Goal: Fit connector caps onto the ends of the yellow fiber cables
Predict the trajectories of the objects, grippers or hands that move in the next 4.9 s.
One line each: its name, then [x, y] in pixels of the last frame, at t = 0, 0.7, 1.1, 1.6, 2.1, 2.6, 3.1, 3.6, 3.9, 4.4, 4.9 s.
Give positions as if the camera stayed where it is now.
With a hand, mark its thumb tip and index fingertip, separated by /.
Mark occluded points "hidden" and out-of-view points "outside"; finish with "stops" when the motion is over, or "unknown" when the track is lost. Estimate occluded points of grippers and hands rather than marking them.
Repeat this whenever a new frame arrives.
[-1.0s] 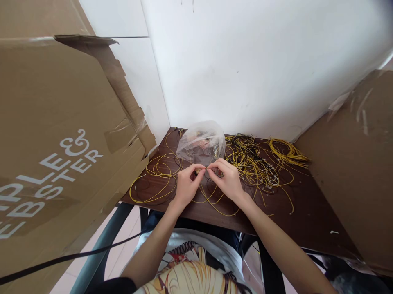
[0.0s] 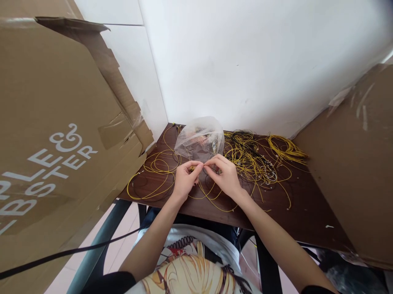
black and yellow connector cap: [201, 165] [191, 166] [191, 169] [201, 167] [201, 166] [201, 165] [202, 166] stops
left hand: [206, 165]/[203, 166] [199, 167]/[198, 161] [192, 169]/[189, 159] [205, 167]/[188, 147] [206, 169]/[204, 165] [204, 167]/[203, 163] [205, 169]/[206, 166] [205, 172]/[208, 170] [203, 171]/[207, 169] [204, 172]/[207, 170] [203, 170]/[205, 168]

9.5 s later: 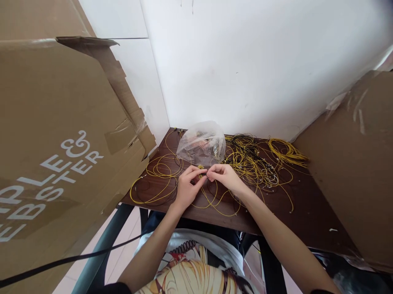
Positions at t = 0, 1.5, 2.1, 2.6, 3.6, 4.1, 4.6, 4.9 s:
yellow cable with black lead: [217, 203] [218, 202] [219, 202] [224, 185] [220, 157] [216, 167] [221, 189] [222, 186]
black and yellow connector cap: [203, 174] [204, 175] [203, 167] [206, 143] [144, 130] [163, 153] [186, 161] [190, 156]
left hand: [207, 176]/[209, 171] [206, 176]/[208, 175] [204, 168]/[207, 168] [214, 141]/[219, 142] [145, 129]/[145, 132] [171, 152]/[171, 150] [195, 161]/[194, 162] [192, 154]/[191, 157]
right hand: [205, 174]/[208, 176] [206, 176]/[207, 177] [206, 180]/[205, 182] [221, 165]/[221, 167] [232, 156]/[235, 172] [230, 153]/[228, 148] [203, 178]/[199, 165] [203, 177]/[202, 173]

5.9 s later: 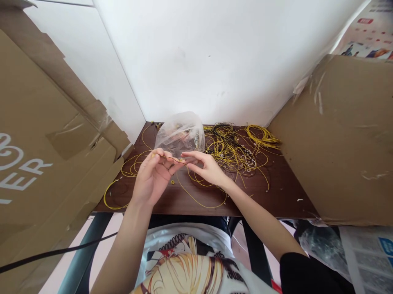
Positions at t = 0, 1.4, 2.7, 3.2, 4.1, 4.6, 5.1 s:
yellow cable with black lead: [200, 189] [201, 174] [202, 193] [203, 193] [208, 182] stops
black and yellow connector cap: [161, 156] [152, 158] [181, 161] [184, 163] [226, 132] [231, 131] [226, 134]
left hand: [162, 155]/[163, 156] [160, 157]/[159, 154] [183, 164]/[183, 159] [185, 165]/[187, 159] [199, 167]/[202, 164] [195, 164]/[196, 161] [186, 161]/[186, 157]
right hand: [188, 166]/[181, 155] [205, 149]/[203, 146] [186, 165]/[183, 166] [187, 165]/[183, 164] [223, 135]/[221, 134] [227, 133]/[225, 132] [223, 135]/[220, 133]

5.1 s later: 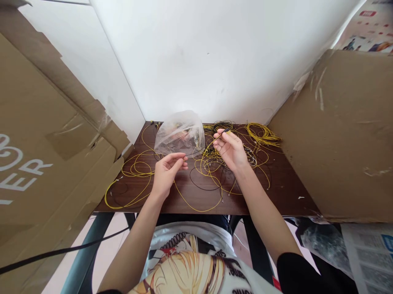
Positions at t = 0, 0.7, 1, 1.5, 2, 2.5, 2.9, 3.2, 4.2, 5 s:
yellow cable with black lead: [210, 181] [210, 180] [210, 180] [210, 181] [210, 182] [208, 185] [208, 183] [206, 182] [206, 166] [191, 97]
black and yellow connector cap: [225, 132] [222, 133] [222, 134] [222, 134] [221, 134] [198, 149] [209, 139] [210, 140] [227, 123] hidden
left hand: [186, 160]/[186, 156] [181, 163]/[183, 162] [181, 163]/[183, 160] [174, 164]/[179, 158] [180, 164]/[179, 161] [183, 160]/[180, 153] [173, 167]/[171, 164] [166, 166]/[166, 157] [198, 158]/[186, 134] [195, 170]/[179, 144]
right hand: [222, 133]/[219, 131] [217, 136]/[214, 133] [217, 136]/[214, 134] [217, 136]/[215, 134] [216, 138]/[213, 135] [196, 153]/[194, 151] [205, 144]/[202, 142] [206, 144]/[204, 142] [225, 121]/[229, 118] outside

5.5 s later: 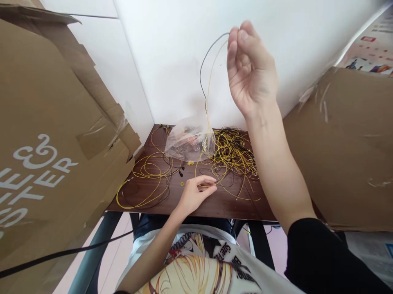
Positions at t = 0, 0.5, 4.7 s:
yellow cable with black lead: [207, 118] [196, 135] [158, 171]
left hand: [217, 188]/[216, 182] [196, 170]/[192, 169] [201, 173]/[203, 170]
right hand: [236, 40]/[243, 28] [226, 91]/[223, 89] [226, 155]/[221, 160]

